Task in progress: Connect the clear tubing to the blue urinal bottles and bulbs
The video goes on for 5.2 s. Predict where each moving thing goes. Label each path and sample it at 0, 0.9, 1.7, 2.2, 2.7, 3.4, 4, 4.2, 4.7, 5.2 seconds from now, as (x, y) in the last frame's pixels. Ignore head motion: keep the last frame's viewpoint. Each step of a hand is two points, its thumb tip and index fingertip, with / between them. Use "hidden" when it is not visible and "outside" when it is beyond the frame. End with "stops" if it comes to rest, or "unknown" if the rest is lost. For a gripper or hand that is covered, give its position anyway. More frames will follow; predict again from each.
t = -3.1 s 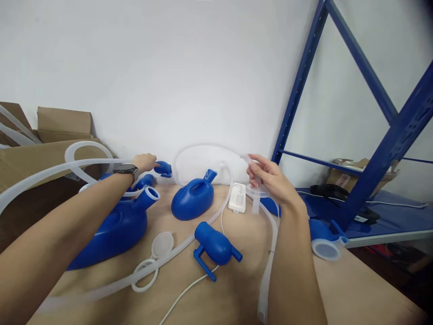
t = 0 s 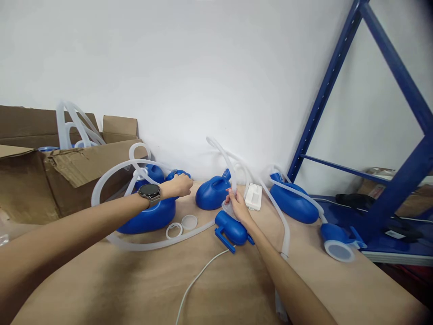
large blue urinal bottle: (149, 215) (156, 215) (158, 218) (159, 217) (159, 215) (150, 211) (141, 203) stops
blue bulb cup with handle: (232, 229) (232, 229) (232, 229) (232, 229) (232, 229) (232, 229) (227, 234) (224, 230) (221, 220) (225, 224)
clear tubing with end cap: (223, 152) (217, 157) (215, 159) (217, 156) (217, 156) (221, 160) (226, 162) stops
white plastic ring: (174, 231) (174, 231) (174, 231) (174, 231) (174, 231) (174, 231) (174, 231) (189, 222) (197, 202) (207, 212)
white plastic ring: hidden (185, 191) (189, 197) (192, 195) (195, 194) (203, 211) (204, 217) stops
left hand: (196, 194)/(185, 187) (180, 207)/(180, 188) (183, 212)/(187, 193) (185, 213)/(187, 196) (184, 212)/(184, 195) (176, 207)/(175, 191) (186, 215)/(193, 207) (191, 226)/(191, 226) (205, 208)/(208, 196) (209, 222)/(216, 207)
right hand: (230, 188)/(226, 191) (184, 196)/(185, 194) (182, 198)/(190, 201) (187, 198)/(195, 200) (188, 195)/(196, 200) (198, 210)/(203, 210) (220, 252)/(213, 217) (219, 242)/(217, 214) (217, 223)/(216, 206) (218, 224)/(217, 208)

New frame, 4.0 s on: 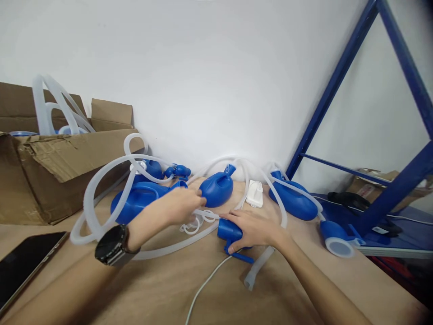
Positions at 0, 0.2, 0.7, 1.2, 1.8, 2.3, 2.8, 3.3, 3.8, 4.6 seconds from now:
large blue urinal bottle: (141, 201) (141, 201) (141, 201) (141, 201) (141, 201) (141, 201) (146, 207) (151, 213) (152, 219) (152, 221)
blue bulb cup with handle: (233, 233) (231, 230) (229, 220) (237, 225) (231, 239) (224, 237) (230, 239) stops
white plastic ring: (191, 226) (198, 223) (211, 202) (224, 214) (218, 230) (208, 236) (214, 239) stops
white plastic ring: (209, 217) (209, 217) (209, 217) (209, 217) (209, 217) (209, 217) (210, 214) (206, 208) (198, 193) (192, 193)
left hand: (193, 214)/(199, 206) (197, 226)/(195, 225) (216, 208)/(215, 194) (224, 225)/(225, 206) (230, 199)/(235, 203) (213, 187)/(208, 191) unknown
right hand: (229, 253)/(218, 215) (228, 243)/(223, 212) (226, 223)/(223, 205) (228, 225)/(227, 208) (226, 228)/(220, 217) (218, 242)/(216, 225) (207, 211)/(209, 210) (202, 209)/(208, 209) (200, 185)/(191, 180) (175, 196)/(181, 185)

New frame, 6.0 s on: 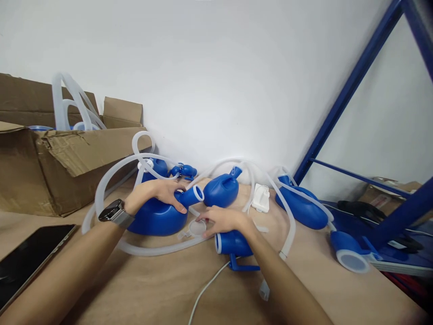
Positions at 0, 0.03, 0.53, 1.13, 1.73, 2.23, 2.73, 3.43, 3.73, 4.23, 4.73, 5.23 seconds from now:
large blue urinal bottle: (158, 216) (158, 216) (160, 215) (169, 215) stops
blue bulb cup with handle: (234, 244) (234, 244) (234, 244) (240, 244) (220, 224) (234, 198) (224, 189) (224, 181) (224, 183) (227, 177) (230, 182) (237, 179)
round translucent lid with strap: (198, 227) (198, 227) (217, 221) (255, 210) (265, 219) (236, 168) (231, 162) (226, 162) (230, 165) (234, 158) (243, 167) (248, 158)
white plastic ring: (219, 243) (219, 243) (219, 243) (221, 245) (224, 210) hidden hidden hidden hidden hidden hidden hidden
white plastic ring: (199, 192) (199, 192) (199, 193) (208, 194) stops
right hand: (201, 237)/(196, 219) (199, 240)/(193, 220) (213, 219)/(205, 212) (256, 210)/(252, 204) (268, 220)/(259, 213) (238, 174)/(230, 167) (216, 198)/(227, 151) (218, 196)/(227, 153) (220, 194)/(228, 159) (220, 190)/(235, 150) (224, 189)/(236, 160) (226, 179)/(244, 154)

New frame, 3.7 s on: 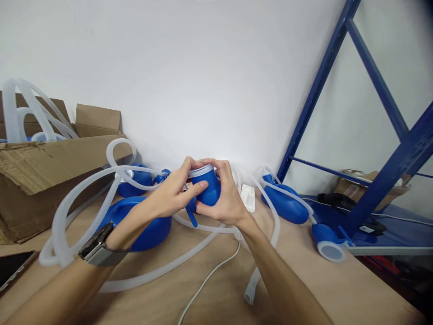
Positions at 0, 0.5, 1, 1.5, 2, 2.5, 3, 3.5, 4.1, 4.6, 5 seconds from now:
blue bulb cup with handle: (205, 187) (207, 181) (210, 186) (216, 182) (225, 183) (227, 184) (230, 183) (232, 183) (235, 180) (235, 178) (240, 177)
round translucent lid with strap: (201, 170) (204, 163) (210, 171) (216, 162) (225, 159) (228, 163) (233, 163) (235, 165) (236, 169) (237, 167) (242, 165)
left hand: (208, 182)/(201, 171) (215, 185)/(203, 162) (214, 190)/(206, 170) (207, 176)/(198, 159) (200, 178)/(198, 176) (209, 188)/(208, 183) (207, 186)/(202, 183) (208, 180)/(202, 179) (210, 183)/(205, 177) (207, 180)/(206, 175) (212, 176)/(208, 168)
right hand: (199, 200)/(204, 163) (199, 196)/(211, 153) (202, 194)/(213, 163) (203, 184)/(220, 157) (212, 179)/(230, 155) (209, 178)/(229, 157) (211, 177)/(234, 156) (214, 176)/(237, 157) (210, 180)/(240, 156) (213, 180)/(236, 153) (218, 173)/(243, 148)

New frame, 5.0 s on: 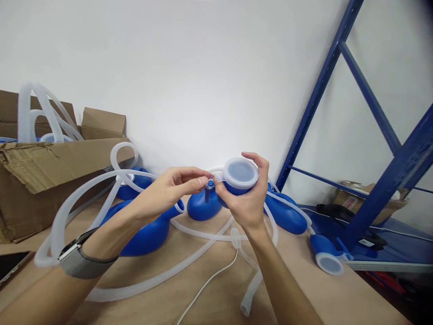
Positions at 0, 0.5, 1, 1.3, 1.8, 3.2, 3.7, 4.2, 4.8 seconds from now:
blue bulb cup with handle: (239, 183) (221, 207) (194, 227) (215, 262) (190, 277) stops
clear tubing with end cap: (268, 211) (268, 211) (268, 211) (230, 171) (219, 169) (216, 151) (195, 148) (207, 144) (200, 144)
round translucent lid with strap: (241, 172) (225, 183) (213, 225) (235, 272) (212, 286) stops
left hand: (212, 181)/(208, 173) (215, 201)/(207, 195) (213, 221)/(209, 210) (218, 259)/(232, 250) (196, 210)/(197, 201) (165, 228)/(177, 199) (168, 225)/(179, 202) unknown
right hand: (217, 179)/(242, 156) (237, 217)/(237, 165) (252, 264)/(251, 257) (235, 250)/(233, 223) (235, 191)/(238, 193) (173, 203)/(178, 193) (166, 211)/(171, 199) (179, 189)/(172, 192) (176, 192)/(176, 195)

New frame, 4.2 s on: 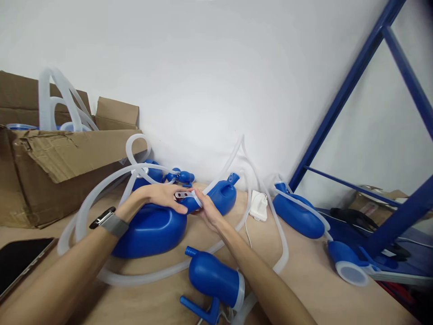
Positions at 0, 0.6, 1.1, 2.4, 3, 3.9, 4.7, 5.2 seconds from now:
large blue urinal bottle: (151, 230) (151, 230) (149, 229) (149, 230) (160, 235) (158, 235) (157, 230) (148, 220)
clear tubing with end cap: (243, 141) (241, 141) (241, 140) (236, 141) (244, 142) (243, 143) (244, 139) (241, 153)
right hand: (196, 186)/(186, 189) (193, 189)/(191, 191) (190, 193)/(193, 187) (184, 200)/(197, 187) (210, 193)/(190, 196) (203, 195)/(193, 195) (283, 281)/(256, 244) (254, 315)/(249, 298)

